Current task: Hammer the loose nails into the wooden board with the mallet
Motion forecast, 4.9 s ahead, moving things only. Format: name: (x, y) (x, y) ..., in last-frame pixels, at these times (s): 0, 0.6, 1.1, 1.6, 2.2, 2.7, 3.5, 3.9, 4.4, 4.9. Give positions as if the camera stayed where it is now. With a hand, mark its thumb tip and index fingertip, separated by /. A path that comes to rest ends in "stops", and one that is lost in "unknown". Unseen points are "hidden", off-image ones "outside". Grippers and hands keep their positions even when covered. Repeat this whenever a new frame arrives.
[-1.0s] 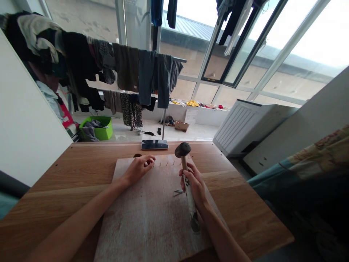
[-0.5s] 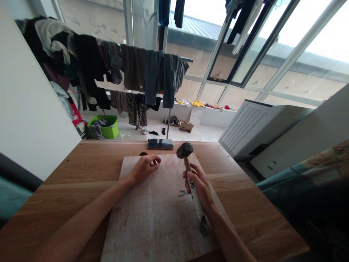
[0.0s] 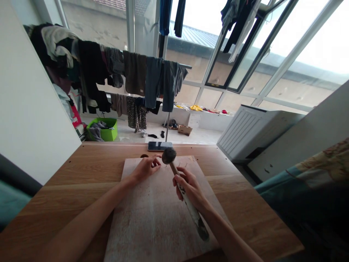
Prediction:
rubber mallet: (183, 192) (191, 189) (215, 207) (215, 210) (212, 202) (189, 195) (185, 195) (210, 204) stops
small metal nail: hidden hidden hidden (192, 198) (152, 165) stops
left hand: (160, 167)/(163, 160) (160, 167)/(163, 158) (171, 174)/(172, 172) (188, 198)/(188, 200) (153, 164)/(153, 164) (154, 167)/(155, 166) (154, 167)/(155, 159) (180, 198)/(183, 197) (183, 196)/(182, 197) (184, 202)/(185, 204)
right hand: (175, 175)/(173, 171) (185, 171)/(182, 169) (207, 190)/(204, 187) (205, 190)/(203, 186) (198, 186)/(199, 189) (175, 171)/(174, 174) (173, 174)/(171, 175) (200, 176)/(197, 177) (198, 177)/(199, 182) (198, 178)/(199, 184)

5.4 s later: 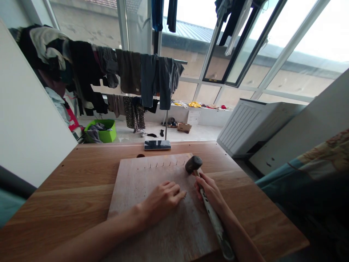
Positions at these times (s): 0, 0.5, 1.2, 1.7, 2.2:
rubber mallet: (207, 204) (206, 206) (165, 194) (172, 195) (212, 202)
small metal nail: (184, 195) (143, 166) (143, 169) (144, 170) (143, 167)
left hand: (179, 198)/(184, 195) (145, 164)/(144, 164) (144, 168)/(145, 168) (144, 166)/(145, 161) (185, 202)/(185, 203)
right hand: (195, 176)/(195, 180) (193, 177)/(190, 176) (152, 170)/(153, 172) (157, 173)/(157, 175) (197, 172)/(194, 169)

